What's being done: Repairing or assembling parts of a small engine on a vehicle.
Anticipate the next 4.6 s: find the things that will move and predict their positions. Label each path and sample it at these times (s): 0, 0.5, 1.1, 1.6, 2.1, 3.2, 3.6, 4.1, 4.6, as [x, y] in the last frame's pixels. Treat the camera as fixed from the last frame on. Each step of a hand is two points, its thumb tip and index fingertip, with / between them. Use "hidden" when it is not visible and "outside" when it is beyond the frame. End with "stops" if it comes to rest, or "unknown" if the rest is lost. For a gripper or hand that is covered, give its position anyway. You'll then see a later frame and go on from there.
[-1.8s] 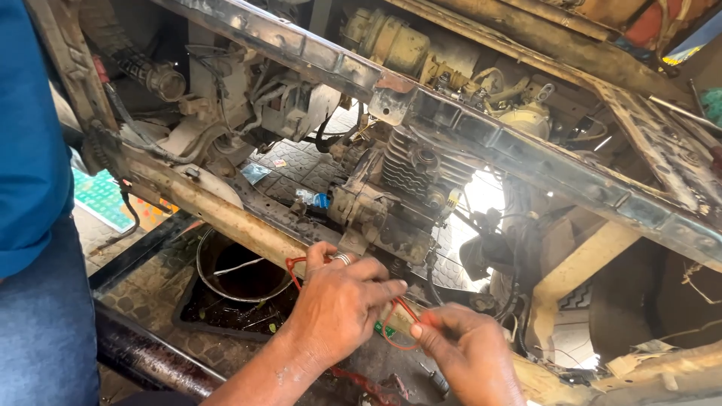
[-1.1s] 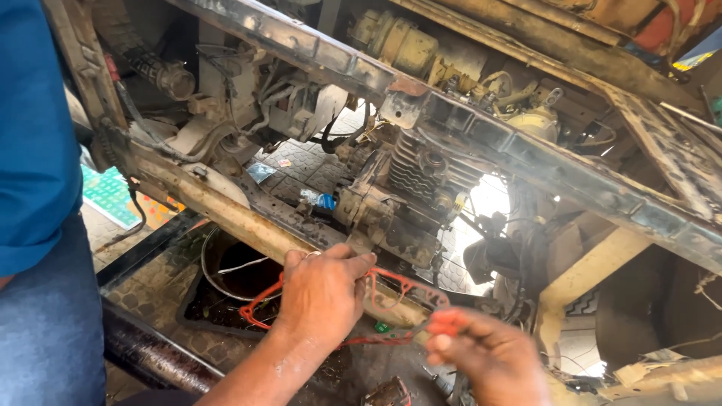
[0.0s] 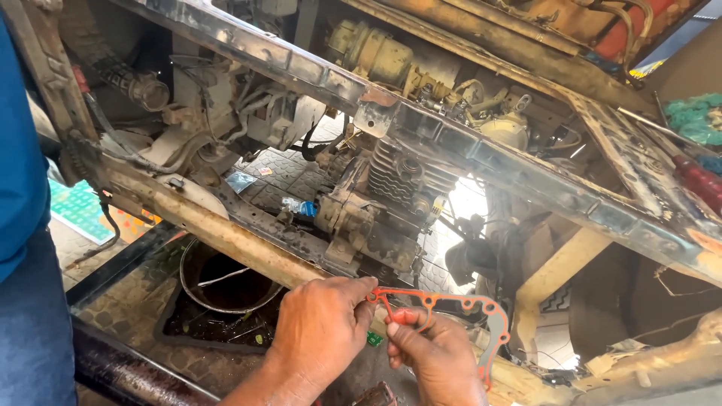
grey engine gasket coated with red sealant: [412, 336] [404, 322] [404, 327] [419, 338] [383, 324] [370, 339] [364, 336] [370, 343] [371, 340]
left hand: [371, 305]/[373, 279] [381, 318]/[390, 283] [392, 334]/[394, 323] [392, 341]/[394, 334] [373, 320]/[380, 310] [367, 324]/[388, 324] [365, 324]/[384, 327] [367, 321]/[379, 318] [367, 317]/[377, 310]
right hand: [393, 325]/[391, 322] [412, 313]/[403, 328] [430, 305]/[424, 303] [434, 302]/[424, 315] [431, 332]/[433, 323] [405, 321]/[423, 283] [422, 330]/[418, 327] [422, 343]/[423, 335] [434, 330]/[437, 331]

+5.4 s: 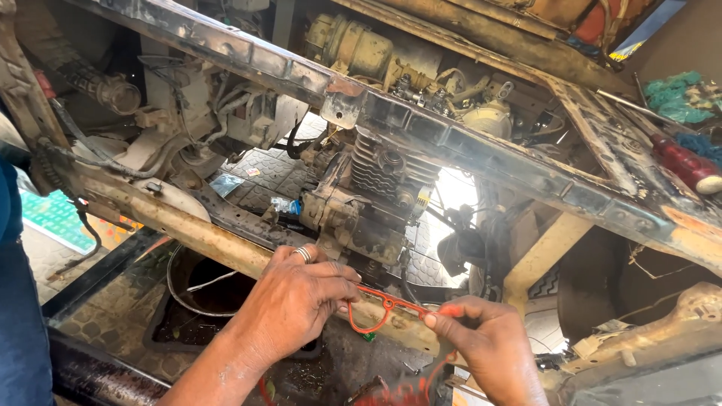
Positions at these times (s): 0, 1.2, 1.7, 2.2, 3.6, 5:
grey engine gasket coated with red sealant: [355, 336] [354, 338] [358, 337] [357, 338] [328, 337] [338, 343]
left hand: [344, 305]/[355, 298] [335, 297]/[345, 289] [336, 295]/[342, 289] [338, 297]/[345, 291] [364, 314]/[376, 288] [365, 310]/[367, 286]
right hand: [433, 321]/[436, 320] [447, 326]/[441, 309] [445, 314]/[446, 308] [433, 327]/[430, 311] [389, 319]/[384, 307] [389, 312]/[390, 319]

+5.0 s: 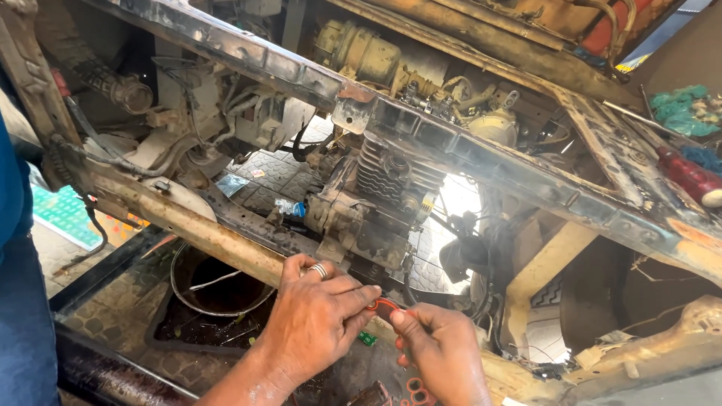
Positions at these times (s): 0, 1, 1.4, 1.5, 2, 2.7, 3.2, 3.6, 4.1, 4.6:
grey engine gasket coated with red sealant: [344, 350] [323, 348] [347, 345] [340, 342] [339, 341] [339, 340] [344, 347] [338, 328] [336, 335] [335, 334]
left hand: [372, 317]/[375, 293] [369, 319]/[379, 298] [367, 305]/[368, 286] [365, 300]/[365, 282] [356, 292]/[355, 271] [348, 285]/[347, 262] [362, 296]/[363, 273] [346, 272]/[345, 250] [354, 287]/[356, 266] [346, 280]/[346, 259]
right hand: [395, 320]/[395, 327] [389, 332]/[388, 323] [403, 334]/[397, 312] [398, 340]/[394, 305] [392, 328]/[390, 327] [401, 327]/[407, 332] [392, 326]/[400, 328] [397, 333]/[393, 318] [385, 333]/[391, 326] [406, 335]/[400, 310]

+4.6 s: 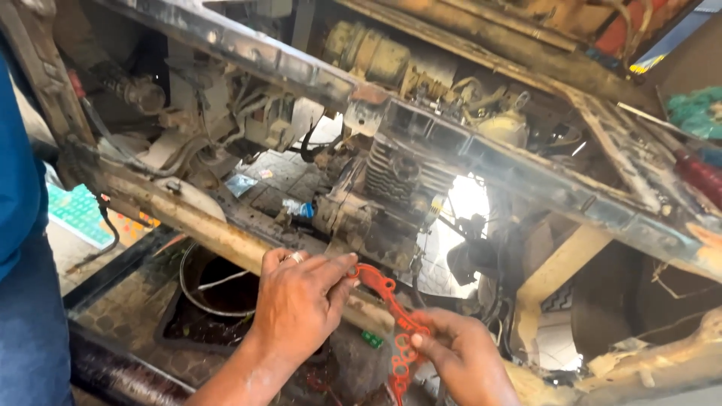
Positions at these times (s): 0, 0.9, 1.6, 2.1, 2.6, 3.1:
grey engine gasket coated with red sealant: [343, 334] [338, 328] [336, 330] [334, 327] [343, 340] [359, 338]
left hand: [354, 279]/[355, 258] [344, 269]/[345, 248] [354, 279]/[357, 258] [339, 267]/[337, 244] [354, 285]/[356, 260] [370, 302]/[377, 278]
right hand: [414, 336]/[408, 310] [396, 337]/[401, 332] [403, 340]/[396, 308] [406, 322]/[401, 316] [402, 332]/[399, 318] [398, 322]/[397, 312]

